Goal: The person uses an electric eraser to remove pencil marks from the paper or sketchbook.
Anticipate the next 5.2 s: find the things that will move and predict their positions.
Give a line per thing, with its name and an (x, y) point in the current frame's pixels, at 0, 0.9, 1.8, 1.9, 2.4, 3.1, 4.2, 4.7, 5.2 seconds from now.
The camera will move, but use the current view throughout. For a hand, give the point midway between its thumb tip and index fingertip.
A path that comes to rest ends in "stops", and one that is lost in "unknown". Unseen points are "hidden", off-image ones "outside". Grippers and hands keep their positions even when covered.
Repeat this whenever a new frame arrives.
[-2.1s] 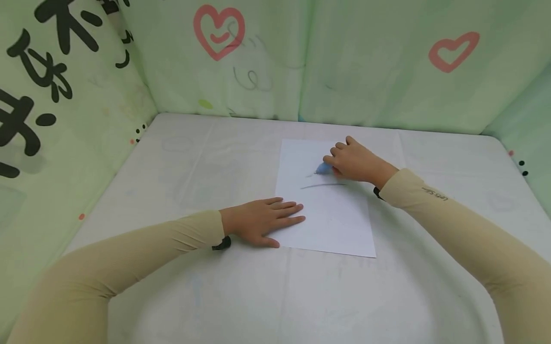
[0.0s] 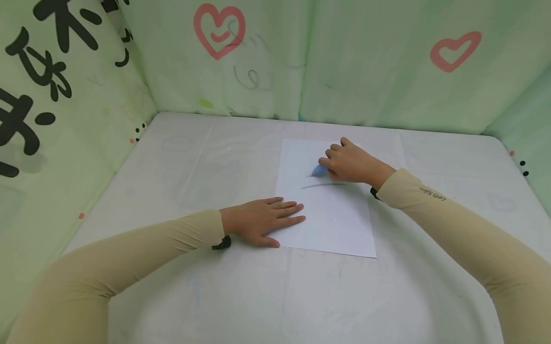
blue electric eraser: (320, 170) (318, 171) (317, 171) (317, 172) (315, 173) (316, 171) (337, 162) (369, 173) (363, 181)
right hand: (334, 166) (334, 166) (333, 167) (333, 167) (331, 168) (329, 167) (351, 165) (380, 177) (374, 182)

